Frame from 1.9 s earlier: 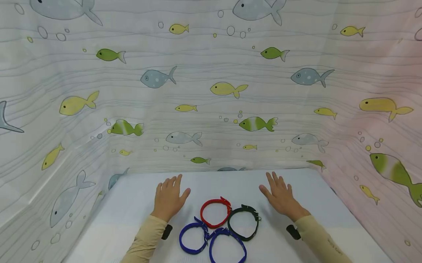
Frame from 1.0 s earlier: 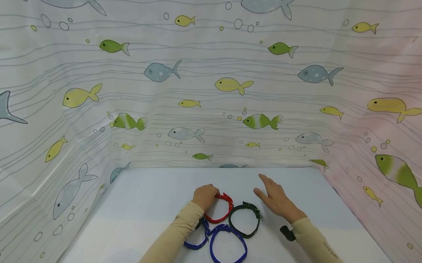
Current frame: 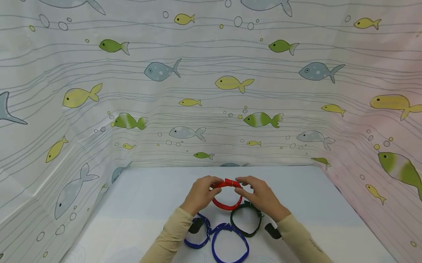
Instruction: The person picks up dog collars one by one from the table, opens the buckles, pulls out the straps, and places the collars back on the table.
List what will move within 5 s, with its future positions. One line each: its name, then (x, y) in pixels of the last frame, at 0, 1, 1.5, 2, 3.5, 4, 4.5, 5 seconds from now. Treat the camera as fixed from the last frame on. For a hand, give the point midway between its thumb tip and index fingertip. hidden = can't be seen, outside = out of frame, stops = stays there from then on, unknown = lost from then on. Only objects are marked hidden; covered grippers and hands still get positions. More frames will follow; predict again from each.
left hand: (218, 187) (227, 190) (228, 193) (227, 191) (231, 194) (229, 191) (229, 192) (229, 195)

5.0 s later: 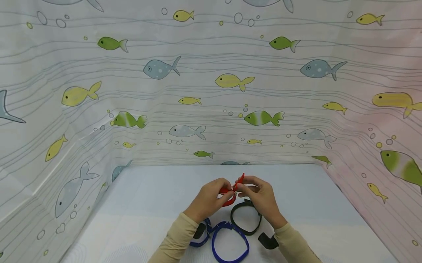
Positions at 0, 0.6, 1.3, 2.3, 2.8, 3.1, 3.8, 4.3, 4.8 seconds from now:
red dog collar: (228, 203) (234, 211) (234, 213) (234, 211) (235, 211) (233, 212) (232, 215) (231, 215) (225, 203)
left hand: (229, 193) (232, 198) (227, 191) (226, 191) (224, 190) (224, 189) (224, 187) (218, 183) (205, 173)
right hand: (235, 185) (232, 187) (231, 194) (231, 192) (233, 190) (232, 191) (230, 190) (232, 188) (241, 178)

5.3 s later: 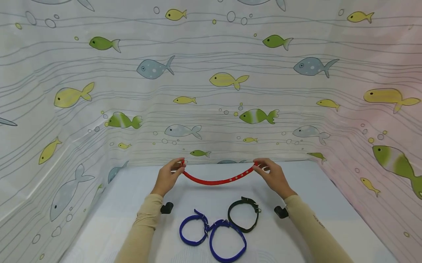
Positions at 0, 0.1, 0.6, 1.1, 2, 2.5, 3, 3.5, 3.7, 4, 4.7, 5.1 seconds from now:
dark green dog collar: (243, 230) (243, 230) (243, 230) (243, 230) (243, 230) (243, 230) (243, 230) (244, 227) (243, 221) (242, 201) (227, 217) (226, 214)
left hand: (181, 164) (179, 164) (178, 169) (175, 176) (174, 176) (185, 176) (198, 183) (206, 184) (211, 184) (220, 184) (229, 196) (227, 194)
right hand: (250, 165) (251, 165) (251, 167) (256, 175) (252, 176) (249, 196) (248, 204) (248, 197) (245, 191) (238, 186) (228, 197) (230, 193)

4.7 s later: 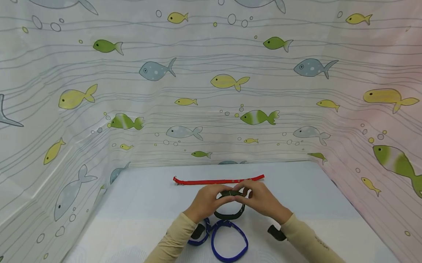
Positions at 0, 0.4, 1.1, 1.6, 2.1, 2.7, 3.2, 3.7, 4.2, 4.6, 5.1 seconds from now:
dark green dog collar: (229, 216) (228, 213) (227, 209) (226, 210) (224, 208) (227, 212) (225, 206) (224, 205) (223, 204) (225, 205) (230, 204)
right hand: (230, 197) (231, 192) (231, 195) (231, 191) (234, 186) (230, 190) (233, 185) stops

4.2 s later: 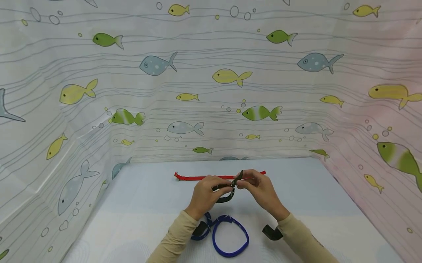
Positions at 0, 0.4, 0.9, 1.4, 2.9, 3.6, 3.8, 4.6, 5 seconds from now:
dark green dog collar: (224, 200) (226, 202) (232, 200) (236, 198) (235, 210) (236, 211) (236, 211) (236, 214) (236, 216)
right hand: (235, 180) (234, 182) (234, 183) (230, 183) (231, 189) (230, 188) (231, 187) (231, 189) (229, 190)

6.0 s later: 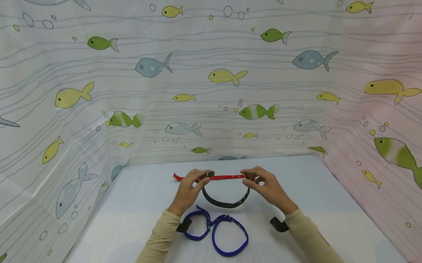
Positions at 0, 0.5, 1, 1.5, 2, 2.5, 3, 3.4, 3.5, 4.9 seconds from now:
dark green dog collar: (226, 205) (221, 189) stops
left hand: (205, 177) (185, 169) (180, 173) (177, 179) (174, 186) (176, 178) (196, 181) (203, 188) stops
right hand: (240, 178) (255, 173) (256, 175) (260, 177) (263, 184) (256, 177) (233, 193) (225, 212) stops

